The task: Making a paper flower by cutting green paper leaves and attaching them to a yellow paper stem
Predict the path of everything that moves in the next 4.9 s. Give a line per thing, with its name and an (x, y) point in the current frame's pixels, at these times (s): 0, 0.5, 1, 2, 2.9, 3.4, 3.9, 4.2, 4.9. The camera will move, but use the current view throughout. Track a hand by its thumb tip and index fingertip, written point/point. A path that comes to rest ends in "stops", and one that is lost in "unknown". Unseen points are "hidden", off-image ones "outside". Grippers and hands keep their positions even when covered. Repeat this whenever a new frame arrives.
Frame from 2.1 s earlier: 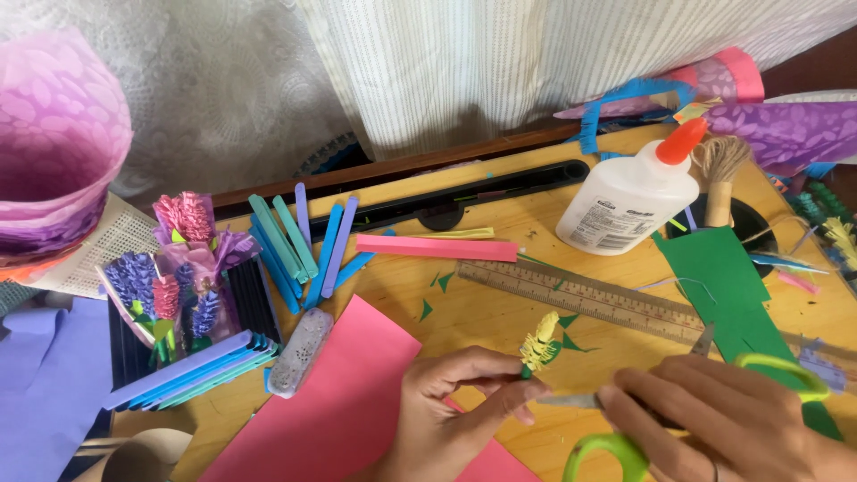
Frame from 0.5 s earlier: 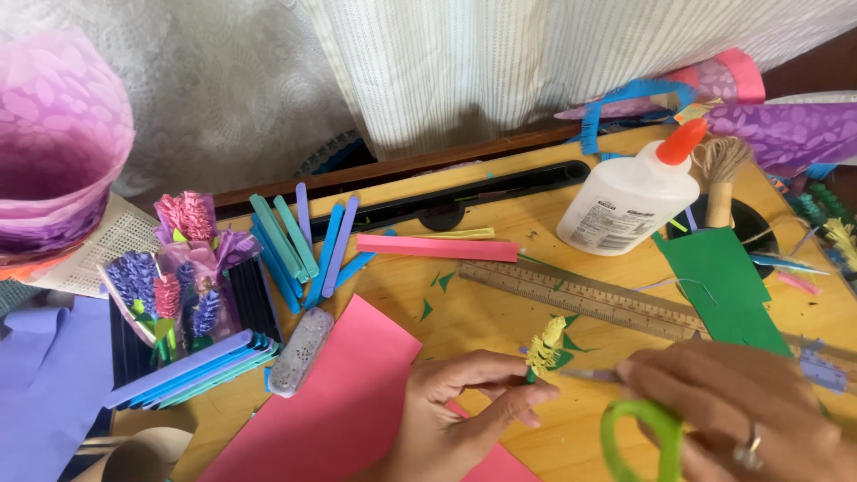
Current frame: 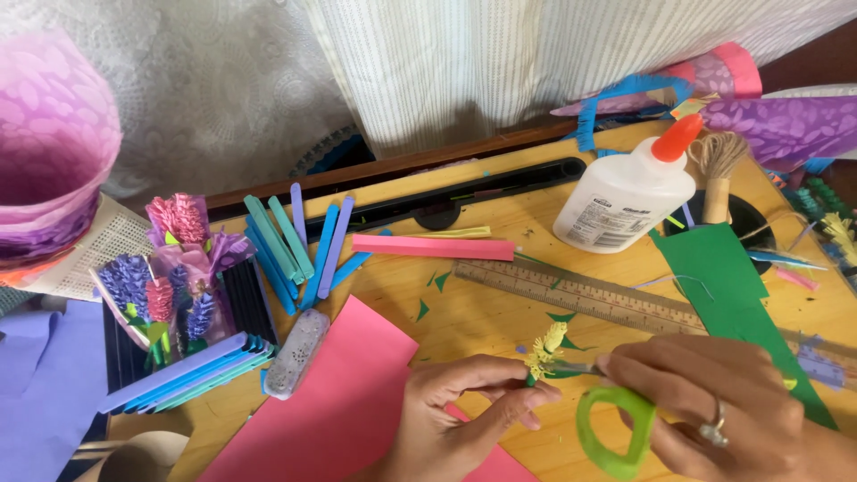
yellow paper flower with green leaf: (544, 353) (529, 338) (534, 355) (541, 355) stops
green-handled scissors: (635, 398) (653, 387) (646, 378) (648, 377) (643, 392) (648, 379) (637, 401) (655, 377) (642, 379)
left hand: (543, 392)/(542, 391) (520, 378)/(538, 375) (517, 390)/(551, 384) (525, 391)/(553, 381) (533, 394)/(549, 410) (530, 392)/(549, 390) (534, 394)/(551, 402) (532, 394)/(549, 391) (533, 395)/(551, 394)
right hand: (623, 402)/(612, 367) (638, 399)/(631, 357) (640, 391)/(629, 348) (636, 388)/(629, 356) (632, 400)/(623, 361) (640, 394)/(634, 352) (634, 407)/(615, 368) (655, 399)/(636, 349) (637, 393)/(627, 354)

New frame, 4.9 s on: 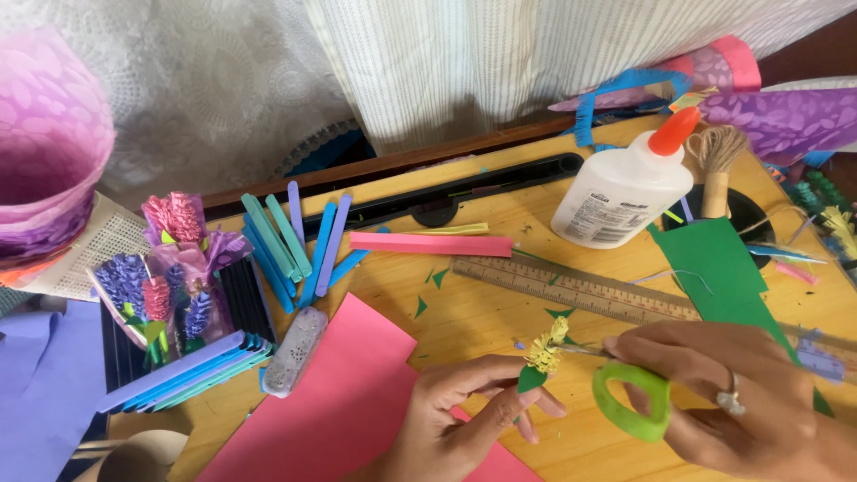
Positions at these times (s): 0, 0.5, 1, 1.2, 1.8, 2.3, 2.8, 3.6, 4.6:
green-handled scissors: (640, 375) (646, 378) (639, 396) (650, 401) (664, 376) (653, 371) (640, 376) (643, 373) (645, 371)
left hand: (530, 392)/(549, 391) (522, 394)/(544, 379) (535, 394)/(553, 386) (533, 393)/(552, 387) (537, 392)/(547, 398) (540, 396)/(546, 392) (541, 397)/(534, 395) (545, 401)/(527, 392) (545, 400)/(522, 393)
right hand: (635, 389)/(625, 350) (646, 394)/(629, 348) (630, 402)/(614, 360) (655, 438)/(614, 369) (649, 383)/(632, 343) (659, 381)/(632, 359) (653, 399)/(627, 366) (643, 387)/(622, 361) (644, 380)/(630, 353)

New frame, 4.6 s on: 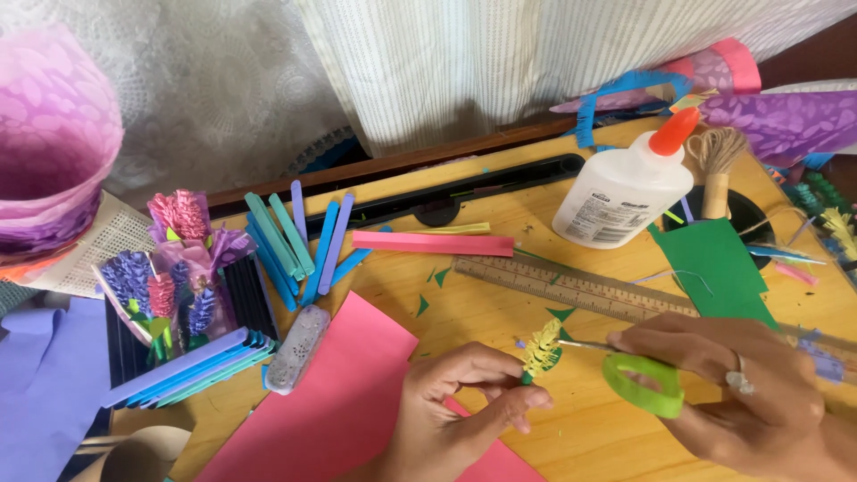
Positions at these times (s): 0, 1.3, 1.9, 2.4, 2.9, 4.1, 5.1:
green-handled scissors: (645, 368) (647, 371) (642, 367) (638, 371) (644, 404) (638, 370) (654, 360)
left hand: (546, 396)/(523, 389) (541, 388)/(512, 386) (547, 397)/(532, 384) (552, 401)/(512, 391) (556, 407)/(518, 396) (549, 403)/(511, 392) (527, 370)/(541, 368)
right hand: (644, 377)/(630, 350) (645, 388)/(627, 358) (639, 379)/(626, 354) (639, 384)/(620, 358) (649, 431)/(611, 370) (640, 385)/(618, 368) (643, 364)/(637, 325)

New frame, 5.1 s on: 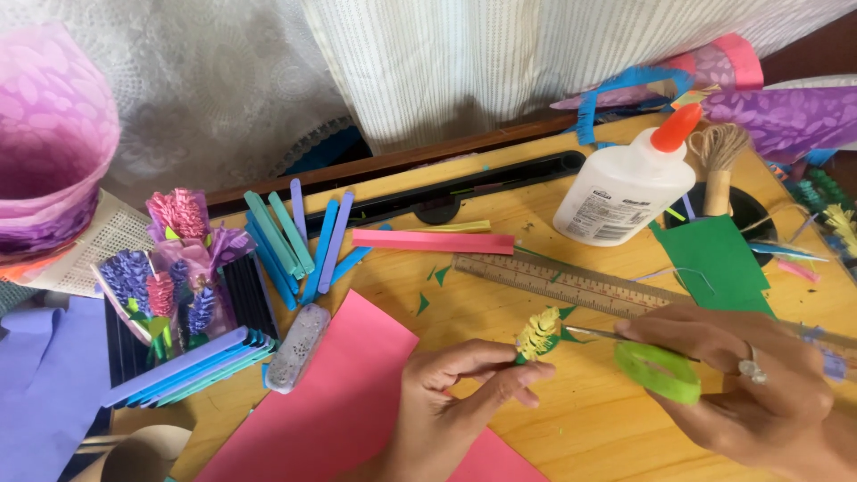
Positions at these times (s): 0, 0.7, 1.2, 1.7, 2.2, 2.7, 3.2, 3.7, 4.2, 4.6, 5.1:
left hand: (528, 370)/(542, 368) (528, 372)/(539, 369) (528, 369)/(544, 364) (527, 369)/(540, 363) (526, 378)/(525, 358) (527, 373)/(523, 359) (523, 375)/(522, 358) (526, 373)/(533, 357) (523, 368)/(530, 356) (527, 376)/(527, 358) (536, 382)/(525, 365)
right hand: (645, 364)/(639, 325) (635, 365)/(632, 331) (636, 371)/(630, 337) (638, 367)/(631, 335) (646, 374)/(630, 337) (654, 387)/(631, 348) (646, 373)/(631, 347) (637, 367)/(633, 331) (655, 373)/(637, 349) (641, 370)/(636, 342) (642, 366)/(636, 338)

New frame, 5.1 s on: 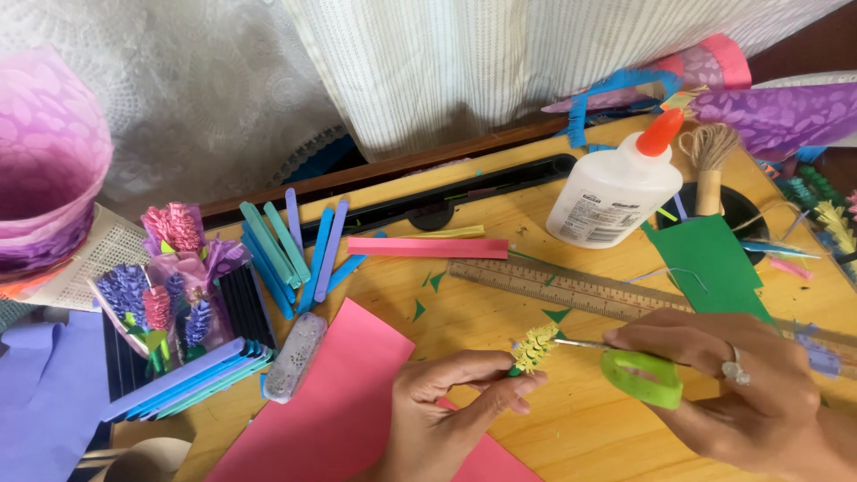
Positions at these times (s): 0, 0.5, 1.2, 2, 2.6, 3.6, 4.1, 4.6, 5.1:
yellow paper flower with green leaf: (533, 349) (537, 356) (535, 346) (562, 380) (564, 389) (542, 360) stops
green-handled scissors: (643, 366) (637, 374) (647, 365) (720, 394) (706, 400) (645, 353) (640, 364) (643, 386) (646, 367)
left hand: (529, 387)/(518, 371) (537, 394)/(517, 380) (536, 385)/(526, 376) (553, 409)/(546, 396) (552, 411)/(569, 413) (540, 389)/(556, 388) (540, 391)/(557, 393) (538, 388)/(556, 394) (541, 394)/(551, 392)
right hand: (633, 369)/(627, 342) (644, 397)/(628, 354) (636, 382)/(671, 343) (606, 374)/(588, 355) (606, 386)/(591, 326) (629, 364)/(611, 341) (623, 373)/(612, 347) (629, 388)/(604, 352) (632, 374)/(618, 344)

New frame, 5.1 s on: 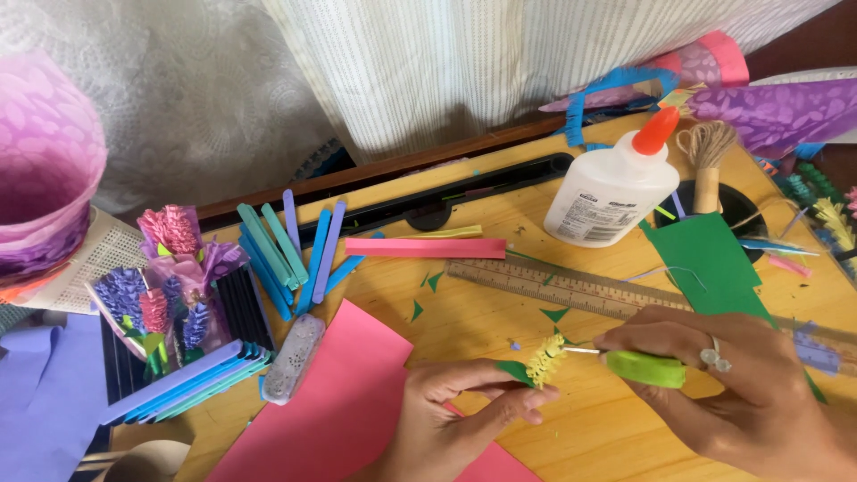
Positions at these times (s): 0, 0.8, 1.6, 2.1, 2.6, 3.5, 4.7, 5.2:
yellow paper flower with green leaf: (542, 363) (543, 366) (541, 372) (540, 375) (543, 375) (541, 375) (571, 396) (554, 371)
green-handled scissors: (645, 366) (650, 405) (651, 368) (649, 374) (651, 372) (661, 414) (680, 399) (680, 367)
left hand: (540, 393)/(550, 392) (546, 401)/(545, 396) (549, 410)/(530, 397) (545, 401)/(534, 392) (541, 401)/(534, 391) (541, 405)/(546, 400) (553, 412)/(556, 416) (528, 388)/(528, 413)
right hand: (631, 373)/(617, 343) (631, 408)/(609, 362) (629, 377)/(616, 343) (631, 382)/(614, 348) (630, 380)/(616, 348) (638, 405)/(620, 366) (615, 393)/(601, 373) (635, 370)/(613, 322)

